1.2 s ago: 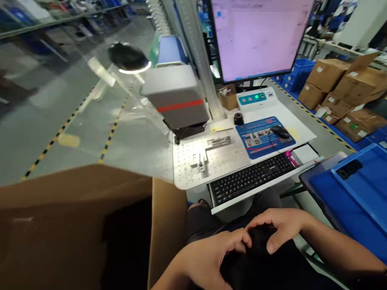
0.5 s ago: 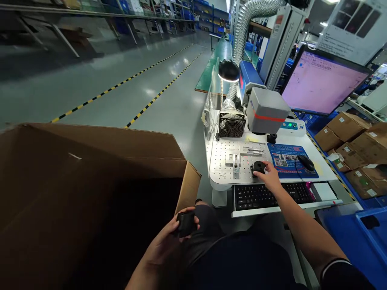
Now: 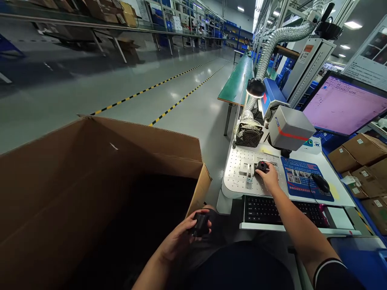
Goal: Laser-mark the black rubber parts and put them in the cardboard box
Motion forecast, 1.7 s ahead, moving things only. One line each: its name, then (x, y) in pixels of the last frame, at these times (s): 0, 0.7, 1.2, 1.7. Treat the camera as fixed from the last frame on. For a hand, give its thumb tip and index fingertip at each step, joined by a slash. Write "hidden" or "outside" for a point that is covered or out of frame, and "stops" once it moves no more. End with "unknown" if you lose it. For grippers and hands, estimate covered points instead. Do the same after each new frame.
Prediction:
right hand: (257, 170)/(264, 163) (260, 173)/(266, 166) (270, 179)/(275, 171) (278, 224)/(274, 212)

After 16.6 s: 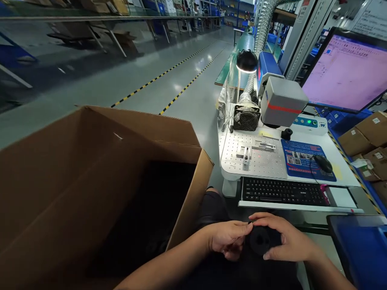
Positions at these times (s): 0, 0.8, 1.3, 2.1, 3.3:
black rubber part: (262, 240) (258, 152) stops
left hand: (251, 226)/(255, 243) (191, 222)/(204, 206) (174, 211)/(184, 202) (174, 211)/(183, 202) (179, 211)/(181, 208)
right hand: (266, 264)/(253, 226) (255, 154)/(261, 149) (252, 153)/(259, 147) (256, 156)/(262, 150) (273, 195)/(271, 189)

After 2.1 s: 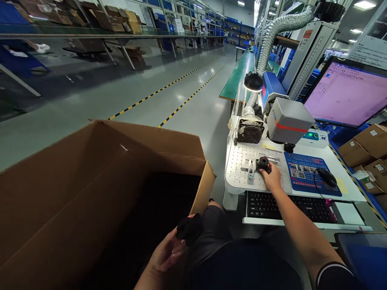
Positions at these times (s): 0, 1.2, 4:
black rubber part: (190, 228) (193, 224) (273, 234)
left hand: (180, 229)/(189, 219) (186, 228)/(187, 225) (272, 230)/(269, 226)
right hand: (262, 169)/(267, 163) (281, 212)/(278, 205) unknown

